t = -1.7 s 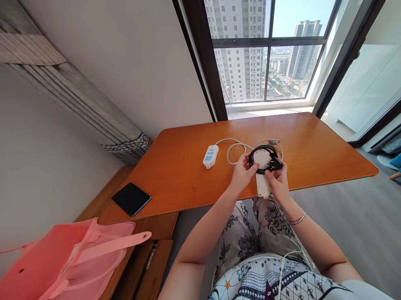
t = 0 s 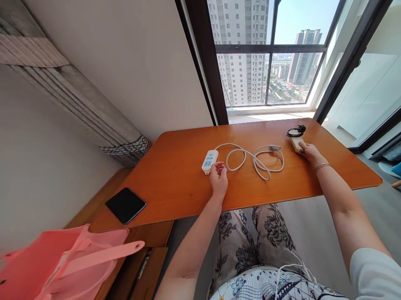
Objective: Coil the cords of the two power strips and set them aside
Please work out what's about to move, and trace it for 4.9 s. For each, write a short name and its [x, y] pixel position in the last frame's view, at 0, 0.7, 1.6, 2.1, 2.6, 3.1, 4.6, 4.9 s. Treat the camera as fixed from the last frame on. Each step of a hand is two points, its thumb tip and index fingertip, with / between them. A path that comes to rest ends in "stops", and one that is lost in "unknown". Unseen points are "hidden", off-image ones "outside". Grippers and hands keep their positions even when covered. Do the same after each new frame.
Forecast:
left hand: [225, 167]/[222, 164] [227, 169]/[224, 165] [229, 169]/[226, 166] [232, 170]/[232, 166] [224, 164]/[228, 170] [209, 163]/[210, 164] [234, 219]/[242, 239] [237, 236]/[256, 233]
right hand: [298, 143]/[298, 145] [294, 141]/[297, 142] [295, 144]/[300, 139] [284, 147]/[285, 144] [287, 164]/[287, 162] outside unknown

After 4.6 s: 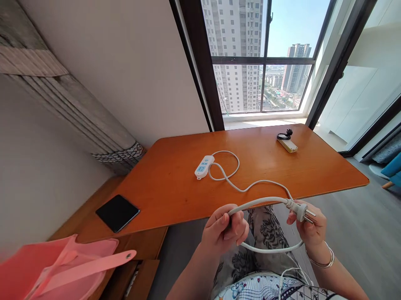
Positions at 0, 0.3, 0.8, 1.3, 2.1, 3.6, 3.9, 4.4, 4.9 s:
left hand: [228, 217]/[236, 238] [231, 233]/[248, 230] [227, 240]/[247, 218] [249, 219]/[262, 197] [234, 199]/[241, 213] [151, 246]/[165, 251] [252, 228]/[259, 225] [251, 196]/[256, 176] [229, 187]/[239, 167]

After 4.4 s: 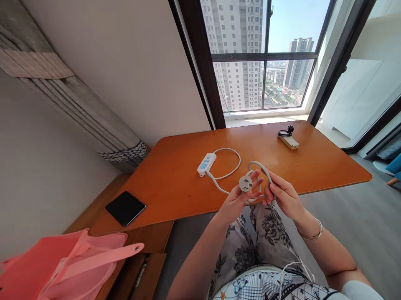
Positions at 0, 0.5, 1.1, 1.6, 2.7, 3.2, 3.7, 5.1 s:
left hand: [251, 190]/[256, 171] [229, 182]/[239, 163] [179, 213]/[196, 213] [253, 198]/[257, 194] [234, 178]/[240, 183] [229, 185]/[232, 191] [245, 188]/[243, 197] [116, 144]/[146, 163]
right hand: [269, 184]/[256, 169] [245, 216]/[241, 193] [261, 206]/[270, 205] [250, 165]/[253, 158] [244, 173]/[239, 162] [255, 165]/[260, 179] [249, 174]/[242, 172] [259, 172]/[266, 175]

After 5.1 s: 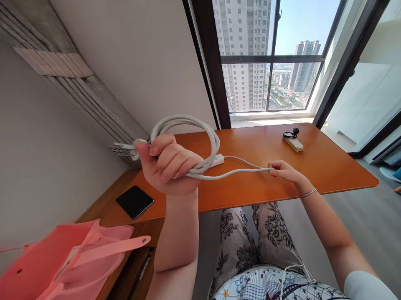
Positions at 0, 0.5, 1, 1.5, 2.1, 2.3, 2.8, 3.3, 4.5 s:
white power strip with blue sockets and grey cord: [213, 161] [216, 164] [216, 165] [217, 165] [216, 166] [216, 166] [216, 166] [226, 166] [268, 172]
left hand: [138, 138]/[162, 157] [257, 180]/[258, 173] [251, 171]/[250, 172] unknown
right hand: [264, 172]/[271, 175] [267, 144]/[264, 150] [264, 151]/[256, 151] [247, 180]/[242, 171] [254, 166]/[244, 163] [257, 162]/[254, 171] [258, 162]/[259, 171] [248, 171]/[245, 169] [255, 145]/[255, 149]

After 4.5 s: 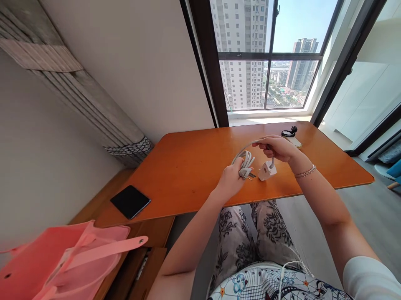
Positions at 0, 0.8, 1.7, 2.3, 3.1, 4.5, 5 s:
white power strip with blue sockets and grey cord: [267, 170] [256, 191] [247, 200] [245, 198] [240, 207] [249, 201] [249, 202]
right hand: [255, 143]/[254, 147] [242, 163]/[246, 147] [259, 153]/[262, 161] [256, 156]/[260, 164] [254, 171]/[257, 166] [248, 165]/[252, 159] [250, 165]/[252, 164]

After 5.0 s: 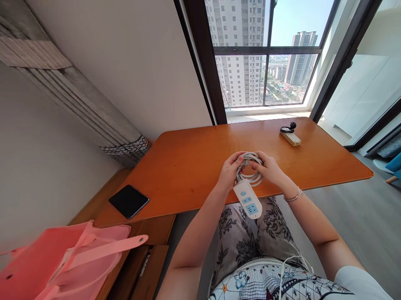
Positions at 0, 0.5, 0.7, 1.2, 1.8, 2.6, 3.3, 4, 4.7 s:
white power strip with blue sockets and grey cord: [248, 199] [256, 196] [256, 186] [259, 173] [265, 173] [303, 157] [308, 155] [305, 156] [302, 159]
left hand: [247, 157]/[247, 154] [244, 152]/[244, 152] [235, 149]/[234, 151] [240, 154]/[239, 153] [238, 154]/[239, 160] [265, 174]/[262, 168] [279, 182]/[286, 172] [280, 168]/[286, 169] [281, 170]/[289, 162]
right hand: [248, 162]/[250, 161] [256, 158]/[255, 152] [257, 175]/[254, 165] [264, 171]/[265, 161] [273, 172]/[267, 165] [304, 150]/[302, 154] [304, 150]/[307, 151] [304, 149]/[303, 153] [299, 153]/[299, 156]

